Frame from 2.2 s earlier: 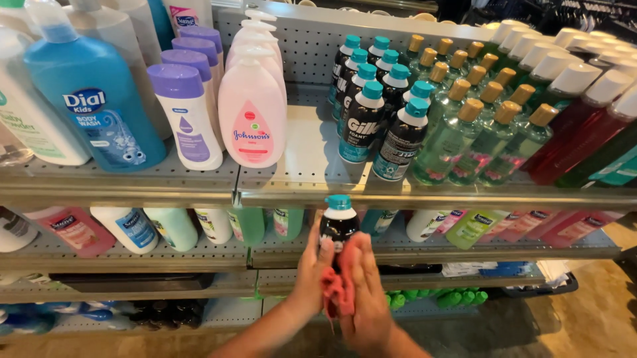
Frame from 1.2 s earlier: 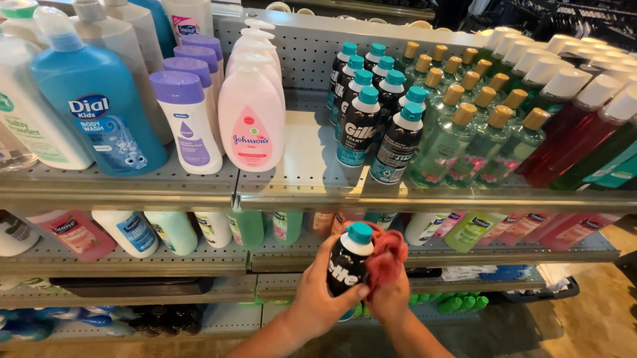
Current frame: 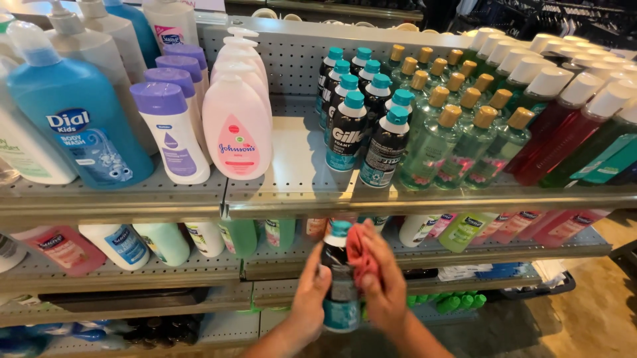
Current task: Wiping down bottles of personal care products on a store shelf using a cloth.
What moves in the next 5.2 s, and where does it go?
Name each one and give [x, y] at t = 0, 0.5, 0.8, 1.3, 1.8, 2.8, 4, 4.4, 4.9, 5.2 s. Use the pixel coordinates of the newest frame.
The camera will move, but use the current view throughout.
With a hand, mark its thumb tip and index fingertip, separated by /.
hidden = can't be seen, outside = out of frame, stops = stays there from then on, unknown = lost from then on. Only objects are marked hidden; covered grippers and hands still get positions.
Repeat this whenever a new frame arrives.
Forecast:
black Gillette shaving foam can with teal cap: [339, 276] [328, 279] [309, 249] [321, 280] [328, 287] [337, 299] [339, 286] [317, 253] [372, 262] [397, 282]
red cleaning cloth: [361, 257] [343, 254] [316, 284] [347, 243] [314, 252] [342, 243] [364, 251] [328, 290] [388, 302] [392, 306]
left hand: [326, 269]/[330, 241] [321, 283]/[322, 240] [296, 261]/[288, 233] [328, 291]/[324, 248] [347, 313]/[326, 253] [334, 300]/[337, 260] [334, 275]/[337, 246] [301, 250]/[306, 228] [380, 269]/[378, 232] [383, 274]/[401, 257]
right hand: [365, 275]/[360, 239] [344, 274]/[346, 233] [315, 311]/[324, 271] [350, 254]/[343, 222] [342, 264]/[323, 256] [357, 254]/[333, 238] [374, 260]/[355, 232] [329, 311]/[341, 265] [391, 321]/[399, 273] [396, 320]/[400, 293]

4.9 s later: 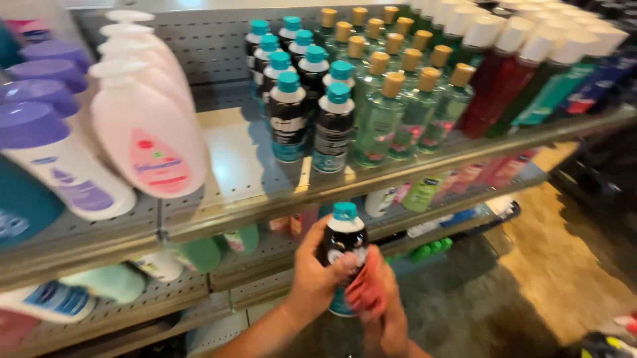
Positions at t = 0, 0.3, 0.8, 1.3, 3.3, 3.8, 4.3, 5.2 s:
black Gillette shaving foam can with teal cap: [343, 254] [372, 265] [371, 255] [352, 254] hidden hidden hidden [188, 60]
red cleaning cloth: [366, 286] [371, 293] [351, 299] [378, 282] hidden [198, 22] [196, 81] [256, 92]
left hand: [353, 261]/[344, 219] [357, 263]/[371, 236] [355, 250]/[372, 222] [351, 261]/[346, 210] unknown
right hand: [373, 309]/[372, 252] [378, 305]/[377, 278] [353, 315]/[355, 286] [383, 265]/[367, 255] outside [218, 40]/[219, 36] [216, 81]/[215, 81] [209, 111]/[216, 108]

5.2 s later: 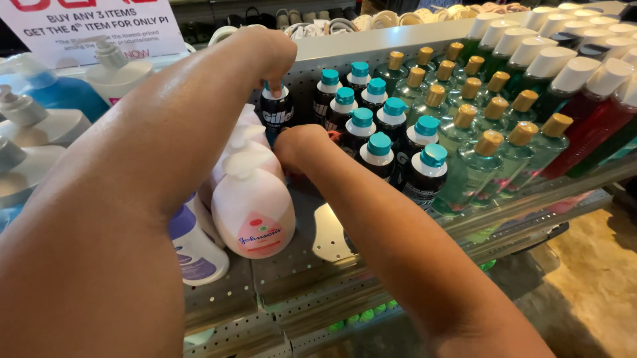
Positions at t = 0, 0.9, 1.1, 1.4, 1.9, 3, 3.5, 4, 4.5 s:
black Gillette shaving foam can with teal cap: [276, 114] [296, 108] stops
black Gillette shaving foam can with teal cap: [372, 171] [372, 171] [372, 171] [379, 169] [393, 165] outside outside outside outside
red cleaning cloth: [332, 136] [329, 103] [454, 91] [416, 211] [413, 238] outside outside outside outside
right hand: [285, 160]/[289, 153] [358, 109]/[351, 97] [441, 109]/[451, 91] [413, 217]/[415, 189] [408, 252]/[406, 201] outside outside outside outside

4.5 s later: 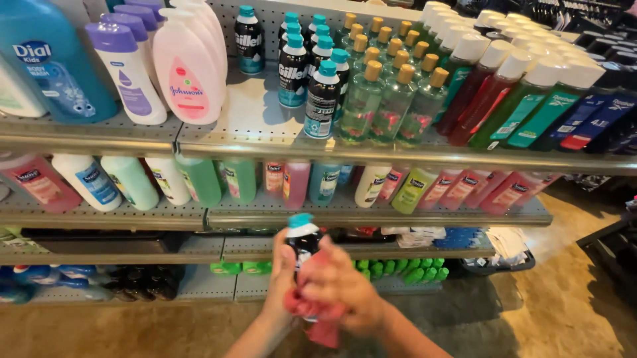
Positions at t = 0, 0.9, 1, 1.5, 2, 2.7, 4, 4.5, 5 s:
black Gillette shaving foam can with teal cap: [305, 257] [359, 297] [355, 279] [327, 291] [306, 260] [321, 254] [323, 277] [323, 273] [318, 255]
red cleaning cloth: [318, 296] [376, 291] [370, 290] [345, 276] [311, 290] [328, 293] [355, 245] [317, 276] [318, 286]
left hand: [289, 252]/[302, 232] [355, 274]/[366, 256] [356, 281]/[357, 248] [325, 295]/[326, 249] [290, 262]/[297, 241] [309, 255]/[327, 248] [323, 280]/[313, 243] [306, 264]/[332, 254] [308, 262]/[321, 243]
right hand: [321, 306]/[303, 286] [372, 290]/[372, 267] [370, 294]/[381, 260] [348, 274]/[342, 228] [313, 289]/[329, 243] [327, 290]/[318, 271] [357, 247]/[357, 219] [325, 297]/[314, 284] [326, 310]/[310, 294]

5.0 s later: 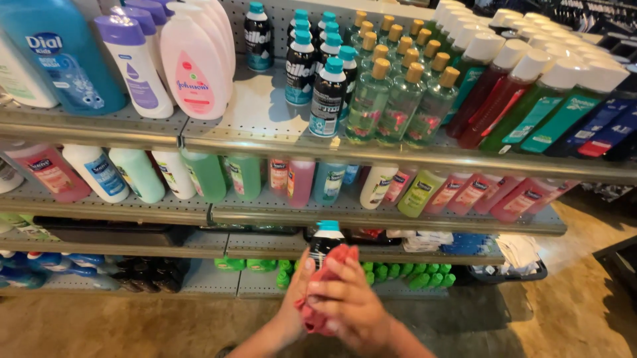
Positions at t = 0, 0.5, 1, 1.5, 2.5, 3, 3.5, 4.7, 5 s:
black Gillette shaving foam can with teal cap: [324, 257] [327, 253] [349, 299] [323, 258] [320, 277] [319, 253] [337, 275] [326, 277] [317, 258]
red cleaning cloth: [322, 290] [330, 284] [366, 238] [325, 281] [328, 280] [323, 284] [359, 282] [349, 258] [340, 290]
left hand: [314, 264]/[327, 244] [312, 262]/[325, 236] [343, 302]/[351, 256] [305, 261]/[327, 258] [314, 284]/[329, 262] [300, 262]/[315, 236] [337, 294]/[320, 251] [325, 283]/[318, 240] [318, 270]/[299, 226]
right hand: [329, 316]/[313, 299] [332, 309]/[324, 278] [382, 252]/[354, 236] [323, 307]/[320, 270] [337, 306]/[321, 279] [322, 321]/[313, 288] [359, 275]/[352, 246] [348, 272]/[351, 226] [338, 306]/[340, 262]

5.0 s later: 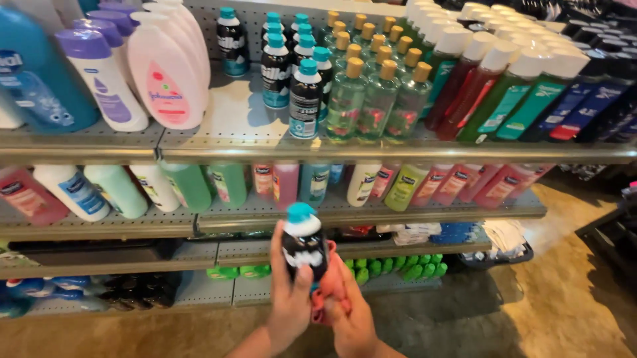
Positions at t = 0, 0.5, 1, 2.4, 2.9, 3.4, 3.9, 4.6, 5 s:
black Gillette shaving foam can with teal cap: [306, 254] [345, 268] [337, 277] [324, 238] [298, 245] [318, 255] [309, 263] [278, 247] [234, 238]
red cleaning cloth: [331, 283] [375, 242] [332, 249] [324, 242] [322, 259] [334, 228] [306, 248] [304, 234] [233, 209]
left hand: [307, 265]/[286, 224] [351, 286]/[335, 235] [354, 309]/[319, 254] [314, 257]/[312, 231] [301, 252]/[292, 230] [317, 254]/[309, 225] [290, 251]/[305, 227] [298, 268]/[265, 218] [251, 250]/[240, 209]
right hand: [330, 299]/[329, 256] [373, 250]/[363, 220] [342, 258]/[326, 251] [318, 269]/[337, 223] [318, 276]/[322, 232] [333, 248]/[332, 208] [312, 267]/[306, 225] [303, 236]/[290, 231] [237, 218]/[235, 188]

